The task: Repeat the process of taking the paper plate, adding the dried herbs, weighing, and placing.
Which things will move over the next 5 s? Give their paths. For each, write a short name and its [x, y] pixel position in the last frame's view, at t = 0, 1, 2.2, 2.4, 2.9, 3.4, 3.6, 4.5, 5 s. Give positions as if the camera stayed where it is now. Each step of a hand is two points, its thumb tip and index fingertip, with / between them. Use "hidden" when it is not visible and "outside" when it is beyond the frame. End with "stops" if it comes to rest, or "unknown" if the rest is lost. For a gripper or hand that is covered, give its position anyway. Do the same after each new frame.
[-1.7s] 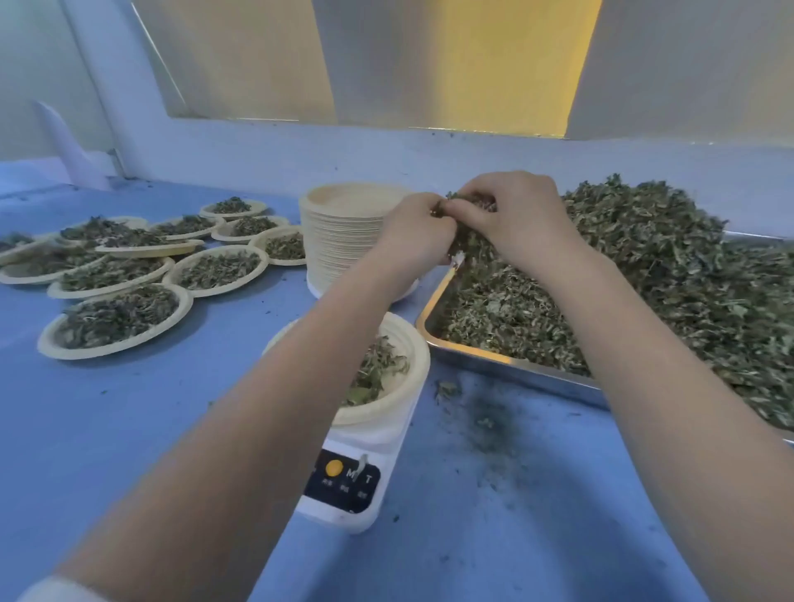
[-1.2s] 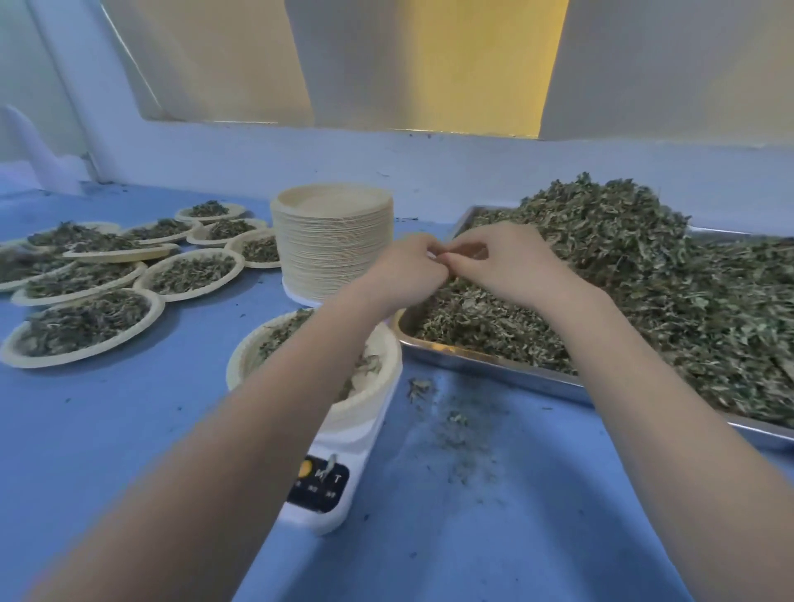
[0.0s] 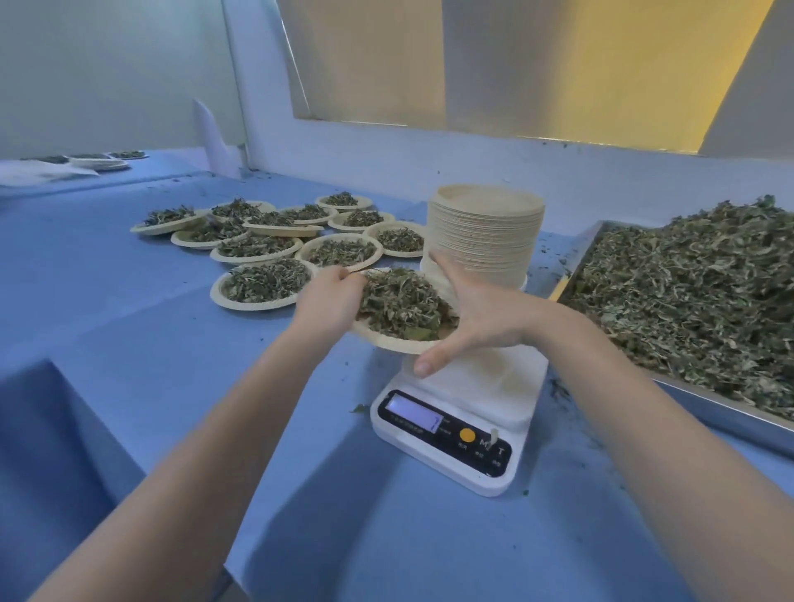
paper plate of dried herbs: [403, 310] [355, 271] [353, 252] stops
paper plate: [486, 200] [486, 200] [500, 192] [471, 188] [483, 204] [499, 178] [502, 184] [468, 348] [463, 350]
left hand: [358, 272]/[362, 284] [351, 273]/[310, 265] [422, 192]/[413, 198] [461, 186]/[447, 192] [455, 210]/[427, 202] [453, 184]/[433, 189] [451, 200]/[421, 200] [423, 330]/[394, 321] [407, 318]/[375, 303]
right hand: [416, 372]/[424, 247] [377, 306]/[393, 279] [429, 206]/[432, 178] [473, 194]/[478, 170] [510, 214]/[537, 201] [540, 175]/[551, 159] [547, 189]/[565, 165] [506, 344]/[532, 315] [482, 330]/[510, 288]

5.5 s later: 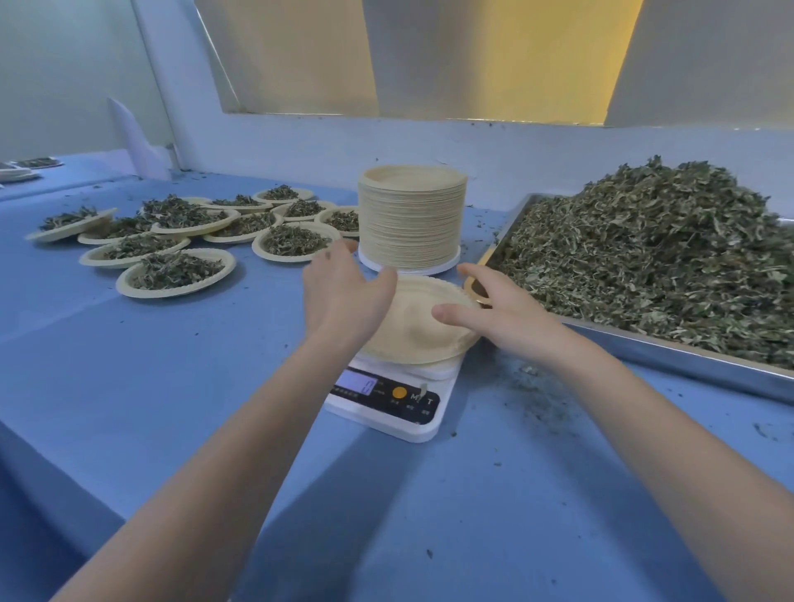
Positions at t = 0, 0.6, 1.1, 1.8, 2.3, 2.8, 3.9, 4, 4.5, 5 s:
handful of dried herbs: hidden [581, 277] [564, 295] [526, 220] [405, 313] [412, 316] stops
left hand: [382, 262]/[351, 235] [563, 270]/[531, 263] [561, 286]/[557, 274] [511, 219]/[515, 217] [397, 281]/[404, 269] [378, 260]/[381, 233] [528, 258]/[552, 252] [539, 265]/[556, 255] [466, 229]/[487, 219] [341, 240]/[360, 238]
right hand: [429, 305]/[453, 257] [561, 300]/[595, 267] [552, 330]/[556, 278] [523, 246]/[526, 213] [401, 320]/[397, 270] [401, 269]/[396, 258] [521, 312]/[539, 287] [529, 316]/[554, 307] [516, 265]/[512, 252] [432, 255]/[422, 239]

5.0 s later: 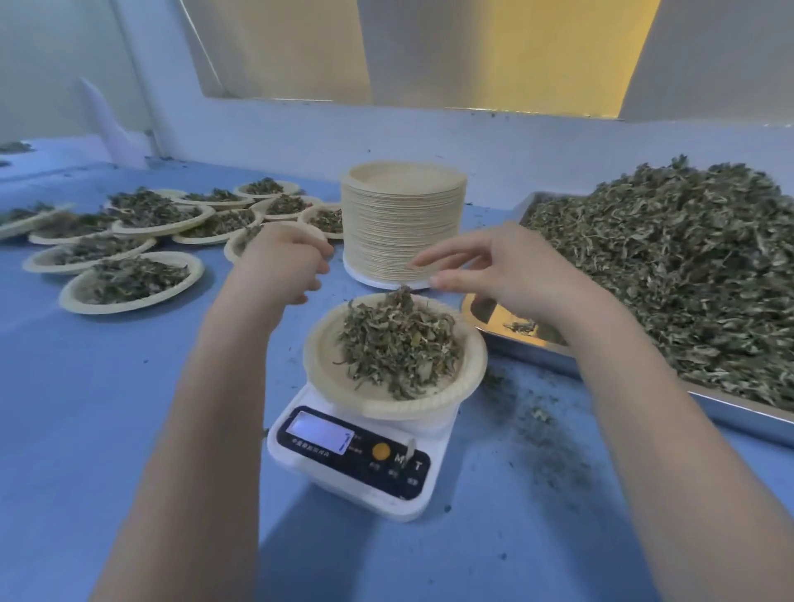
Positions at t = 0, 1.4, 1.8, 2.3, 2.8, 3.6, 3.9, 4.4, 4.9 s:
pinch of dried herbs: hidden [394, 305] [494, 255] hidden hidden hidden hidden hidden hidden
pinch of dried herbs: hidden hidden hidden hidden hidden [395, 324] [407, 297] [506, 247] [420, 262]
left hand: [315, 256]/[337, 253] [316, 295]/[333, 295] [321, 292]/[334, 301] [322, 297]/[338, 300] [323, 299]/[339, 301] [323, 300]/[338, 302] [322, 302]/[337, 302] [322, 303]/[339, 304] [321, 309]/[333, 310]
right hand: [422, 278]/[411, 258] [389, 289]/[380, 277] [493, 234]/[486, 227] [445, 291]/[443, 285] [438, 295]/[438, 288] [388, 331]/[384, 303] [413, 281]/[406, 274] [514, 230]/[507, 226] [435, 252]/[431, 243]

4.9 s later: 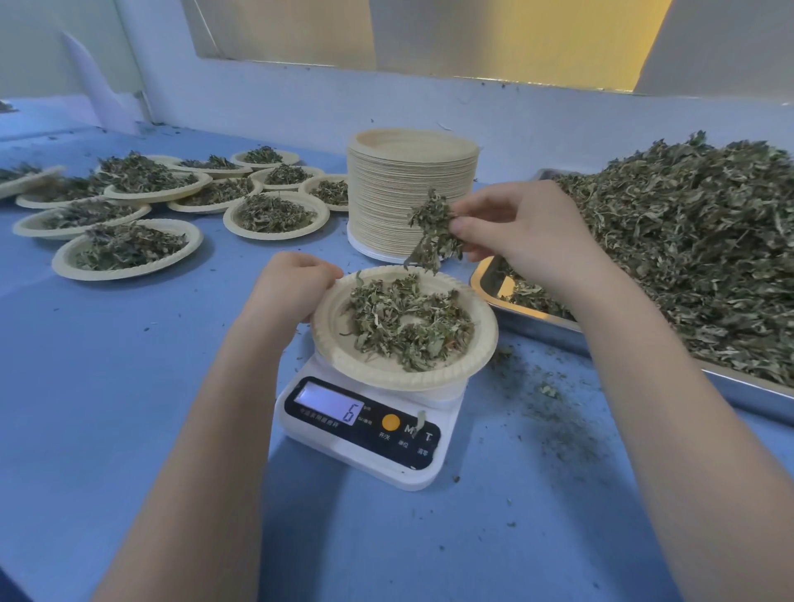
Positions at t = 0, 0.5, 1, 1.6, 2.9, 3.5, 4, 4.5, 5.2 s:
pinch of dried herbs: [434, 231] [444, 213] [490, 206] hidden hidden hidden hidden hidden hidden
left hand: [328, 279]/[340, 281] [326, 277]/[341, 281] [323, 276]/[344, 274] [325, 279]/[347, 284] [350, 229]/[370, 224] [340, 223]/[365, 222] [334, 254]/[356, 251] [343, 259]/[359, 261] [327, 288]/[341, 287]
right hand: [451, 220]/[447, 211] [453, 227]/[451, 221] [500, 206]/[495, 202] [413, 280]/[409, 266] [515, 285]/[522, 264] [471, 243]/[470, 234] [448, 240]/[433, 229] [448, 253]/[437, 248] [485, 393]/[420, 261]

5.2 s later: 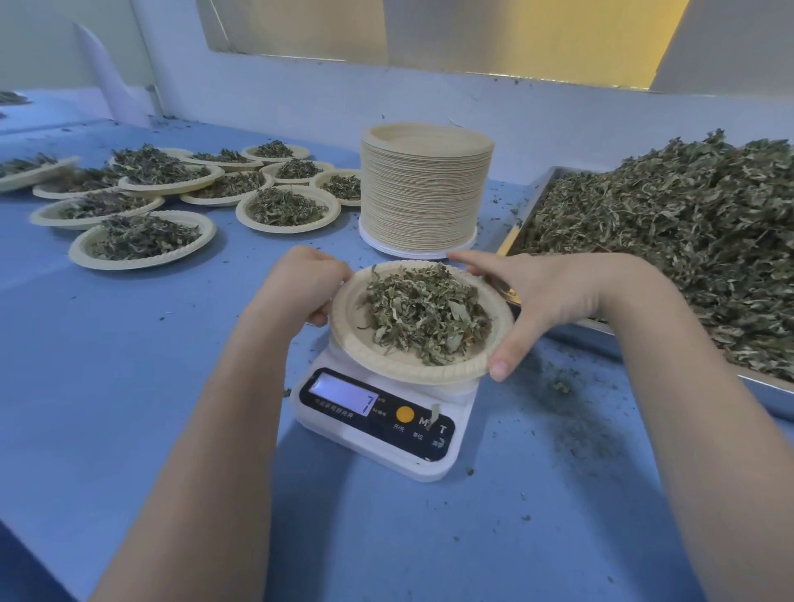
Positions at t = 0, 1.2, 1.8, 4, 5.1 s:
paper plate: [422, 320] [247, 260] [254, 207] stops
paper plate: [428, 140] [428, 140] [428, 140] [439, 131] [402, 306]
handful of dried herbs: [424, 314] [252, 257] [257, 205] stops
left hand: [340, 281]/[353, 280] [174, 273]/[189, 262] [201, 229]/[209, 232] [353, 139]/[349, 143] [348, 255]/[320, 242]
right hand: [500, 386]/[434, 255] [269, 292]/[282, 223] [272, 235]/[294, 202] [499, 162]/[523, 127] [434, 259]/[450, 243]

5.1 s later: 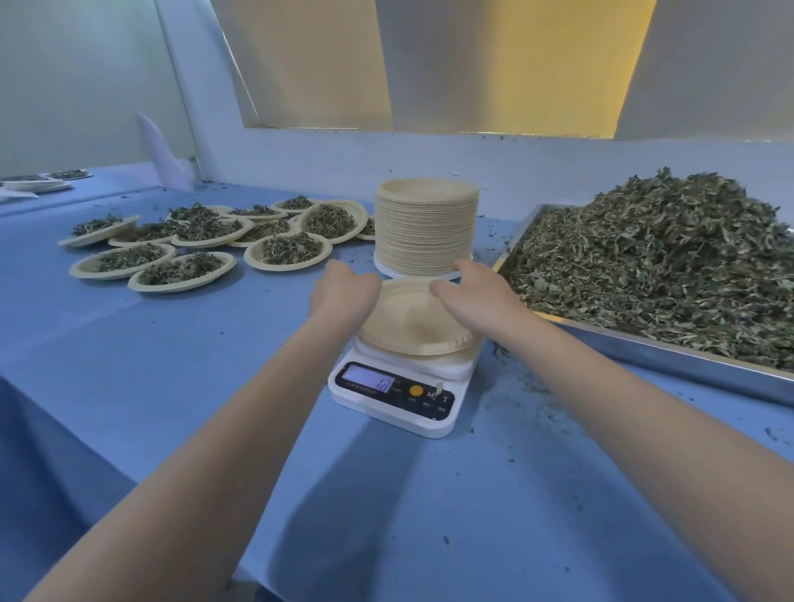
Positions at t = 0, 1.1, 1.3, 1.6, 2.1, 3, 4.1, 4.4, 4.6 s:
handful of dried herbs: hidden hidden hidden hidden hidden [603, 297] [618, 264] [594, 217] [511, 216]
left hand: [368, 277]/[346, 270] [417, 242]/[417, 233] [387, 252]/[391, 255] [373, 268]/[371, 264] [379, 258]/[380, 253] [571, 296]/[558, 252] [619, 294]/[621, 262] [583, 252]/[590, 221] [508, 253]/[510, 231]
right hand: [434, 277]/[447, 266] [433, 391]/[440, 279] [437, 401]/[429, 280] [435, 403]/[417, 281] [403, 350]/[407, 253] [602, 332]/[620, 272] [610, 280]/[602, 242] [589, 240]/[578, 206] [508, 243]/[498, 214]

